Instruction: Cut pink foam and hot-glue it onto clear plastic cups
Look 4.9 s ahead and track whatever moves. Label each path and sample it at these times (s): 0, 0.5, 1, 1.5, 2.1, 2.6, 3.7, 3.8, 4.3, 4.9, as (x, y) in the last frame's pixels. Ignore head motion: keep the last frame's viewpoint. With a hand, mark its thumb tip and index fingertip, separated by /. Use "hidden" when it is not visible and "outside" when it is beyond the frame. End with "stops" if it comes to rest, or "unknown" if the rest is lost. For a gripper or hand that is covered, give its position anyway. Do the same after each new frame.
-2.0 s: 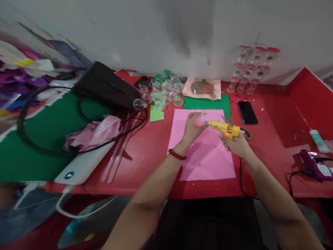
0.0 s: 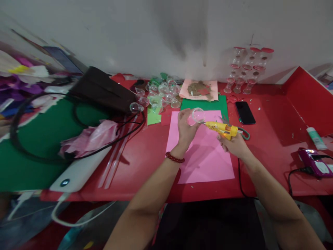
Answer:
yellow hot glue gun: (225, 130) (228, 127) (228, 127) (231, 125) (233, 124) (231, 126) (226, 129) (226, 129) (228, 129) (226, 131)
clear plastic hourglass cup with pink base: (195, 117) (196, 116) (196, 117) (198, 117) (202, 122) (205, 125) (202, 123) (202, 123) (203, 124) (201, 121)
left hand: (202, 119)/(196, 111) (203, 119)/(196, 111) (203, 120)/(196, 111) (205, 121)/(198, 111) (208, 124)/(203, 114) (211, 129)/(208, 118) (207, 127)/(205, 116) (207, 127)/(205, 117) (209, 128)/(206, 117) (205, 126)/(203, 115)
right hand: (214, 135)/(219, 139) (217, 131)/(222, 137) (217, 131)/(222, 137) (219, 129)/(225, 136) (221, 127)/(226, 135) (219, 129)/(225, 136) (216, 134)/(220, 138) (215, 134)/(219, 138) (215, 133)/(222, 139) (215, 136)/(217, 138)

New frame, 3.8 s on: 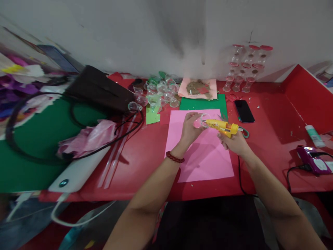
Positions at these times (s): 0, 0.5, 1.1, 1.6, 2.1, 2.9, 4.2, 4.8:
yellow hot glue gun: (225, 128) (227, 127) (225, 129) (225, 128) (224, 129) (231, 126) (266, 146) (266, 146)
clear plastic hourglass cup with pink base: (201, 122) (202, 123) (200, 120) (195, 116) (197, 116) (196, 116) (189, 114) (200, 117)
left hand: (206, 125)/(204, 115) (208, 127)/(205, 115) (204, 124)/(202, 114) (202, 120)/(196, 111) (204, 119)/(197, 111) (203, 120)/(198, 112) (198, 116)/(195, 111) (208, 124)/(205, 116)
right hand: (214, 133)/(219, 137) (215, 132)/(222, 138) (214, 134)/(216, 137) (214, 133)/(217, 137) (214, 134)/(217, 138) (222, 130)/(226, 135) (233, 136)/(236, 129) (232, 135)/(236, 129)

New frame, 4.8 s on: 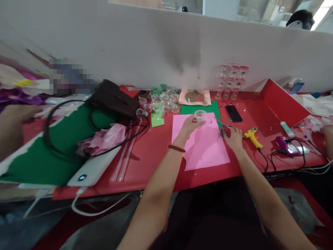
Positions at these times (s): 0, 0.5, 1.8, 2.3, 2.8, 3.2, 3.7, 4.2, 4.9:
clear plastic hourglass cup with pink base: (199, 117) hidden (181, 120) (176, 120) (171, 132) stops
large pink foam sheet: (200, 141) (200, 141) (204, 119) (204, 124) (205, 124) (205, 124) (205, 124) (206, 126) (208, 129)
green-handled scissors: (223, 127) (225, 129) (232, 162) (228, 154) (227, 156) (227, 157) (228, 153) stops
right hand: (225, 132)/(228, 128) (224, 132)/(228, 127) (233, 156)/(228, 167) (227, 151)/(227, 158) (226, 152)/(225, 158) (225, 153)/(224, 159) (224, 153)/(223, 158) (225, 156)/(227, 160) (225, 154)/(227, 159)

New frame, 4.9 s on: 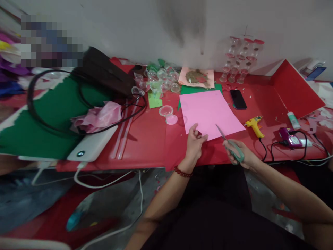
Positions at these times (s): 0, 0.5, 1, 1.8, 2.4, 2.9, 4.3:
large pink foam sheet: (209, 115) (212, 118) (214, 116) (225, 121) (222, 128) (222, 126) (206, 116)
green-handled scissors: (229, 144) (235, 145) (232, 139) (234, 140) (230, 139) (226, 138) (228, 127)
small pink foam square: hidden hidden hidden hidden hidden (206, 143) (197, 138)
left hand: (209, 136)/(198, 124) (209, 138)/(201, 122) (207, 140)/(201, 122) (200, 143)/(201, 123) (200, 141)/(199, 121) (201, 142)/(200, 118) (194, 137)/(187, 117)
right hand: (224, 142)/(226, 147) (233, 143)/(233, 150) (233, 134)/(231, 146) (234, 141)/(231, 146) (225, 143)/(226, 145) (224, 140)/(222, 143) (223, 130)/(225, 128)

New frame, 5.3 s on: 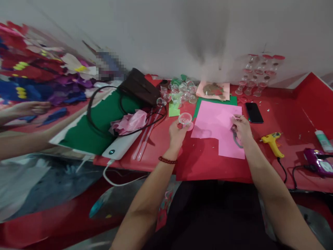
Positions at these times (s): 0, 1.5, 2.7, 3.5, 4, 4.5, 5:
small pink foam square: hidden (193, 106) (199, 108) stops
small red paper scoop: hidden hidden hidden (217, 92) (222, 93) (230, 98) (226, 117)
right hand: (230, 117)/(234, 116) (226, 101)/(224, 101) unknown

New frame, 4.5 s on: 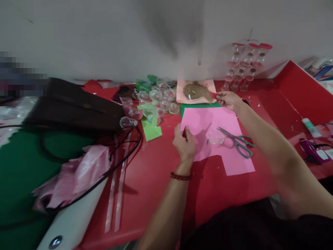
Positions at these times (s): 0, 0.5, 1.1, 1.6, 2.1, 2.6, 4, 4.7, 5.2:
small pink foam square: (188, 121) (186, 121) (186, 120) (185, 120) (186, 120) (218, 133) (212, 139) (211, 138) (228, 146)
small red paper scoop: (221, 99) (225, 126) (221, 131) (221, 118) (209, 99) stops
left hand: (186, 126)/(184, 124) (185, 127)/(183, 123) (185, 126)/(184, 124) (185, 126)/(183, 124) (184, 125)/(184, 123) (202, 142)/(217, 136) (184, 130)/(185, 124) (188, 132)/(189, 124) (215, 149)/(203, 144)
right hand: (215, 98)/(217, 95) (225, 125)/(227, 123) (224, 124)/(220, 126) (222, 114)/(222, 113) (216, 91)/(216, 94) (235, 135)/(230, 124) (211, 149)/(204, 134) (213, 143)/(203, 133) (233, 137)/(228, 122)

